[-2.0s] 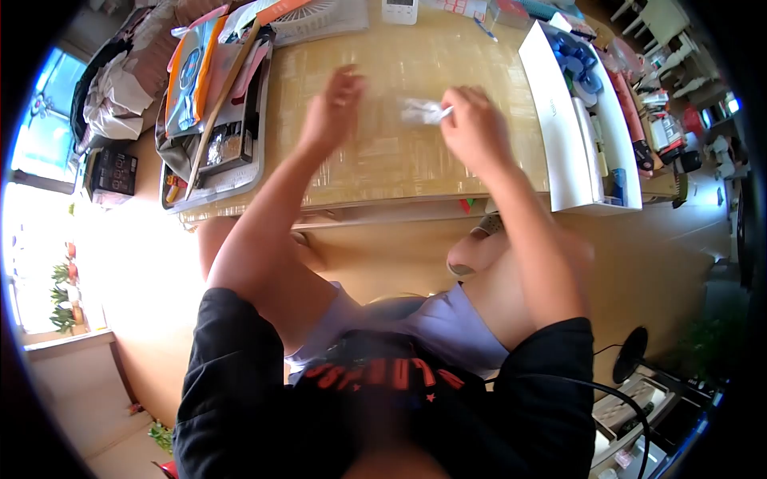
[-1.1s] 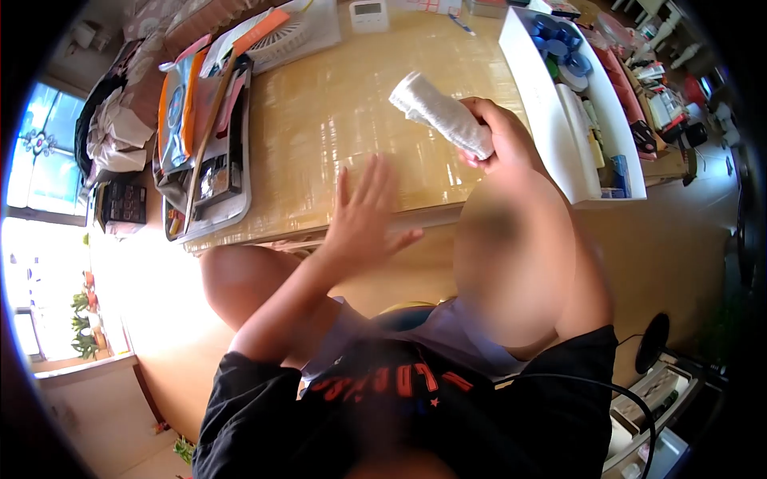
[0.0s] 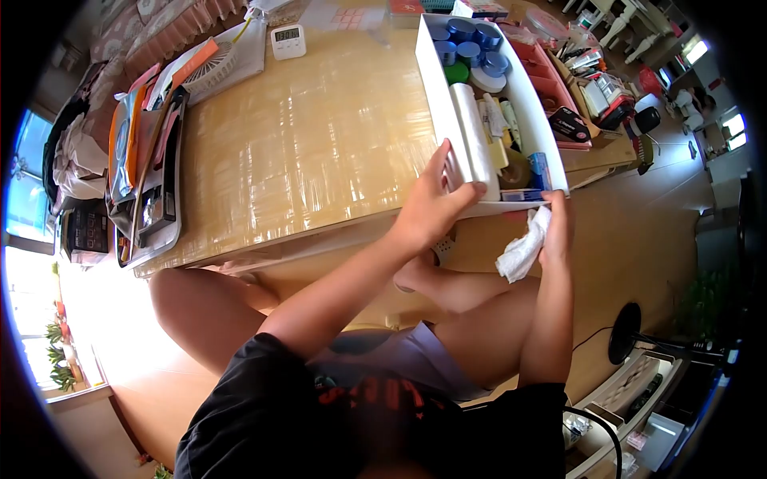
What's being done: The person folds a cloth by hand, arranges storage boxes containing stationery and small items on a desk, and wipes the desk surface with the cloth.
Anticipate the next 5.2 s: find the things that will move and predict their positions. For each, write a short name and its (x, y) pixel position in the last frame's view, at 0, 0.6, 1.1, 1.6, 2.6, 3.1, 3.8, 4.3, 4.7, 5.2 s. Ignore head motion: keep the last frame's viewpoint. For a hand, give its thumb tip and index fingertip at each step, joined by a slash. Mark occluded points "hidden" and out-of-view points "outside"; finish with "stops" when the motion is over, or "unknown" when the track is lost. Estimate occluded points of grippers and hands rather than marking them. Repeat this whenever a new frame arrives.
white cloth: (524, 248) (479, 284) (521, 255) (449, 292) (268, 181) (266, 257) (247, 254) (257, 247) (256, 249) (258, 256)
white storage box with blue jars: (489, 114) (369, 161) (364, 185) (331, 194) (213, 180) (197, 176) (203, 182) (206, 176) stops
left hand: (481, 189)/(449, 147) (381, 313)/(352, 250) (204, 168)/(204, 137) (206, 197)/(212, 181) (225, 278)/(153, 252) (205, 261)/(154, 231) (160, 246)/(150, 200) (155, 239)/(152, 198) stops
right hand: (551, 188)/(543, 192) (481, 219)/(474, 209) (520, 176)/(510, 185) (453, 226)/(457, 220) (226, 135)/(237, 125) (209, 212)/(234, 171) (208, 191)/(220, 153) (217, 188)/(229, 151) (215, 195)/(229, 149) (229, 208)/(232, 155)

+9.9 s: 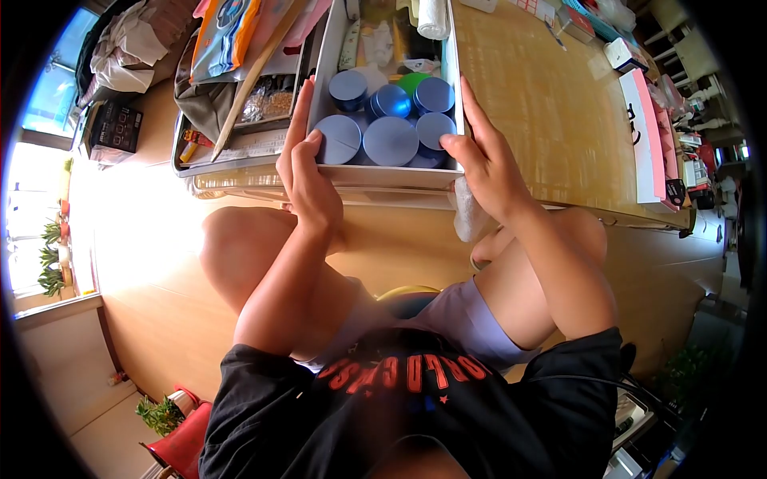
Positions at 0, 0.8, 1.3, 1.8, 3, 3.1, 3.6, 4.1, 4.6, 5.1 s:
white cloth: (470, 211) (466, 214) (582, 72) (575, 40) stops
white storage box with blue jars: (387, 85) (390, 83) (396, 72) stops
pink divided organizer box: (650, 139) (650, 139) (650, 139) (650, 139) (609, 151) (595, 148) (556, 147) (557, 142) stops
clear bag of cotton swabs: hidden hidden hidden hidden (648, 108) (648, 108) (648, 108) (551, 65) (575, 78) (562, 83)
left hand: (311, 138)/(311, 86) (302, 117)/(302, 83) (521, 246)/(544, 241) (536, 237)/(549, 234) (581, 243)/(585, 196) (583, 231)/(572, 175) (564, 187)/(541, 142) (557, 202)/(534, 123) stops
right hand: (447, 138)/(464, 80) (450, 121)/(462, 87) (642, 99)/(623, 89) (695, 210)/(697, 207) (646, 229)/(637, 224) (636, 231)/(626, 222) (622, 131)/(610, 129) (562, 74)/(559, 62) (603, 77)/(600, 70) (589, 81)/(588, 75)

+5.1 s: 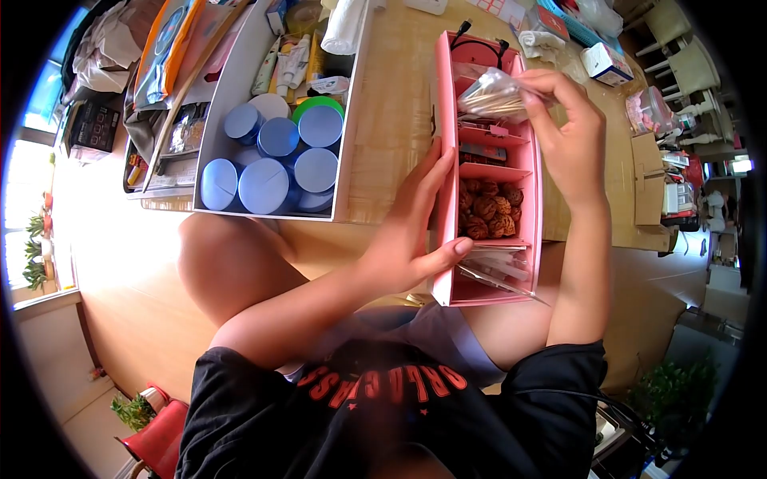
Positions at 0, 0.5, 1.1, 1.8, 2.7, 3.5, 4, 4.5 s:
clear bag of cotton swabs: (494, 96) (476, 99) (473, 101) (472, 104) (484, 97) (476, 116) (487, 121) (411, 56)
right hand: (530, 91)/(529, 83) (495, 101)/(490, 88) (496, 102)/(490, 90) (489, 103)/(490, 105) (508, 99)/(496, 84) (494, 106)/(488, 115) (479, 132)/(482, 83) (544, 94)/(527, 82)

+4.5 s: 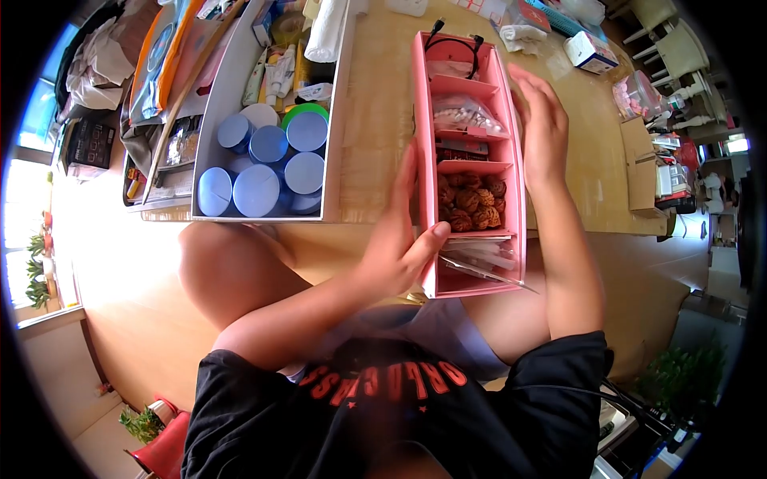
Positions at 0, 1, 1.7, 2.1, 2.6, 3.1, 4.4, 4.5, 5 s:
pink divided organizer box: (469, 159) (407, 128) (380, 125) (377, 127) (380, 128) (389, 116) (382, 167) stops
left hand: (448, 226)/(409, 145) (301, 248)/(308, 230) (316, 221)/(315, 210) (325, 225)/(332, 221) (323, 224)/(330, 228) (310, 248)/(306, 248) (269, 413)/(290, 400) (266, 416)/(286, 402) (259, 414)/(251, 401)
right hand: (522, 85)/(505, 75) (471, 123)/(453, 107) (436, 107)/(431, 86) (437, 104)/(429, 88) (436, 108)/(430, 88) (434, 111)/(431, 91) (307, 409)/(307, 391) (300, 410)/(310, 394) (353, 388)/(373, 382)

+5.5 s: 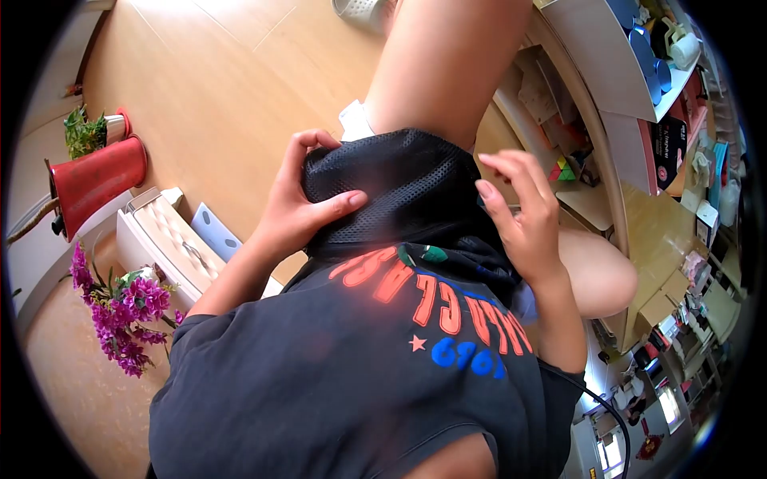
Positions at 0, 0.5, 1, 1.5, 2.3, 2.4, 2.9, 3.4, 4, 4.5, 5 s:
left hand: (364, 196)/(336, 145) (363, 225)/(338, 157) (377, 199)/(351, 136) (356, 140)/(365, 143) (391, 188)/(373, 143) (390, 188)/(371, 143) (370, 147)/(366, 142) (359, 132)/(378, 136) (347, 129)/(373, 136) (276, 145)/(304, 143) (283, 173)/(308, 176)
right hand: (480, 188)/(489, 160) (431, 212)/(435, 146) (436, 209)/(427, 144) (440, 154)/(421, 154) (443, 186)/(424, 162) (441, 187)/(424, 160) (442, 153)/(422, 156) (438, 217)/(431, 139) (434, 209)/(427, 144) (455, 200)/(445, 169) (424, 237)/(428, 213)

